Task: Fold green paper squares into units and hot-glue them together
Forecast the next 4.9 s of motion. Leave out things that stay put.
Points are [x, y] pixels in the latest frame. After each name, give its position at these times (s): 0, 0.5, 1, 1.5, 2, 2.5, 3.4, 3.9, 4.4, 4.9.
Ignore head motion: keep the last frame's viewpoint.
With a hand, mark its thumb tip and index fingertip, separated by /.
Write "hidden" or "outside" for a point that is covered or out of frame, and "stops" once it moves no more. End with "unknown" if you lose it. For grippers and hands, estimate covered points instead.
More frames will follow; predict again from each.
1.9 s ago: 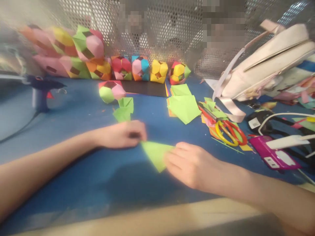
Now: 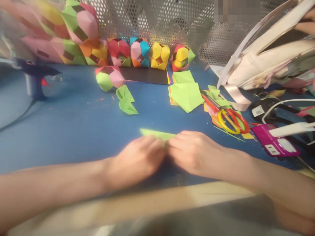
light green paper square: [158, 137] [156, 135] [163, 139] [163, 140] [160, 141] [157, 124] [172, 118] [165, 124] [156, 119] [164, 124]
left hand: [159, 152]/[154, 159] [158, 154]/[160, 153] [152, 153]/[155, 154] [156, 148]/[146, 145] [150, 139]/[149, 135] [140, 115]/[137, 112] [148, 122]/[145, 117] [156, 134]/[157, 114] unknown
right hand: [174, 154]/[177, 160] [174, 146]/[167, 148] [192, 147]/[186, 151] [195, 142]/[196, 148] [168, 134]/[168, 133] [167, 121]/[167, 123] [186, 95]/[188, 103] [175, 101]/[177, 107] [169, 119]/[174, 119] [169, 120]/[178, 119]

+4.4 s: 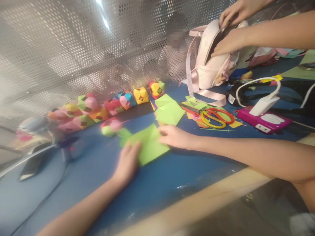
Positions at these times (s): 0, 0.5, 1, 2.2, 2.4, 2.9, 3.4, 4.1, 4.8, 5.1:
light green paper square: [149, 145] [158, 146] [159, 155] [157, 154] [158, 154] [158, 154] [159, 154] [158, 154] [159, 155] [160, 155]
right hand: [159, 141]/[162, 140] [160, 141]/[166, 138] [162, 148]/[159, 151] [165, 158]/[169, 159] [166, 160]/[170, 160] [167, 159]/[171, 161] [169, 157]/[171, 161] [169, 159]/[172, 161] [173, 153]/[177, 157] [172, 151]/[174, 156]

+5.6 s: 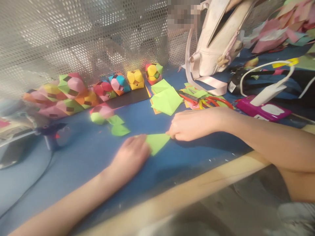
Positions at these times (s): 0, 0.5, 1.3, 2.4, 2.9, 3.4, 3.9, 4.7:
light green paper square: [155, 143] [154, 142] [139, 124] [146, 145] [140, 135] [146, 135] [141, 127] [145, 133]
left hand: [147, 151]/[146, 151] [147, 145]/[142, 141] unknown
right hand: [178, 134]/[183, 140] [179, 127]/[183, 134] [147, 121]/[151, 125] [148, 135]/[153, 139] [145, 129]/[154, 135] [142, 140]/[156, 141] [150, 123]/[157, 125] [147, 132]/[145, 127]

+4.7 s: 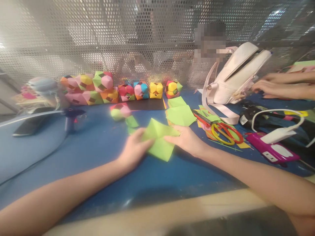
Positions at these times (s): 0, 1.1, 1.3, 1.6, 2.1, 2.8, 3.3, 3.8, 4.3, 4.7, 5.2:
light green paper square: [160, 138] [159, 138] [159, 139] [159, 138] [163, 147] [164, 157] [161, 152] [161, 154] [161, 156] [159, 151] [161, 151]
left hand: [155, 140]/[153, 134] [152, 140]/[152, 131] [153, 141]/[153, 132] [154, 141]/[153, 132] [155, 140]/[158, 137] [160, 147]/[160, 154] [159, 143]/[158, 149] [159, 143]/[157, 150] [160, 145]/[157, 153] [156, 142]/[154, 149] [157, 141]/[160, 146]
right hand: [163, 138]/[161, 133] [164, 133]/[163, 132] [165, 132]/[165, 132] [165, 133]/[165, 132] [164, 135]/[171, 134] [163, 142]/[165, 145] [165, 142]/[165, 144] [167, 140]/[167, 146] [162, 139]/[162, 143] [162, 140]/[166, 144] [163, 139]/[162, 140]

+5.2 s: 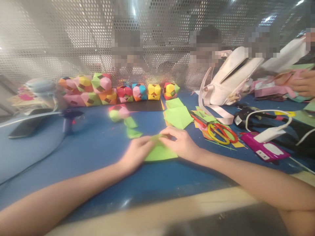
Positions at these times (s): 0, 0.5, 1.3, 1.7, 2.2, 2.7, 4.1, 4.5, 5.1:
left hand: [155, 141]/[158, 147] [154, 142]/[161, 143] [152, 147]/[161, 141] [159, 142]/[163, 144] [157, 142]/[163, 142] [160, 143]/[162, 142] [159, 142]/[159, 147] [159, 142]/[159, 147] [157, 141]/[159, 142]

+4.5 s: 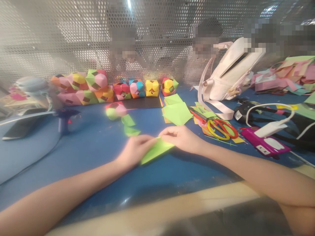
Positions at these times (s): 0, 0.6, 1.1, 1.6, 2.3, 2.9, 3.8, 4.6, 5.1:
light green paper square: [157, 149] [158, 146] [160, 152] [160, 150] [159, 152] [159, 158] [159, 147] stops
left hand: [157, 140]/[157, 145] [155, 139]/[157, 140] [158, 141]/[159, 147] [156, 140]/[160, 140] [156, 143]/[155, 144] [154, 150]/[155, 150] [151, 143]/[148, 141] [151, 142]/[148, 142] [154, 142]/[153, 140]
right hand: [162, 137]/[159, 140] [164, 135]/[163, 141] [162, 141]/[162, 144] [163, 138]/[163, 143] [161, 139]/[160, 143] [159, 145]/[159, 148] [160, 136]/[163, 138] [159, 137]/[157, 136] [159, 137]/[159, 141]

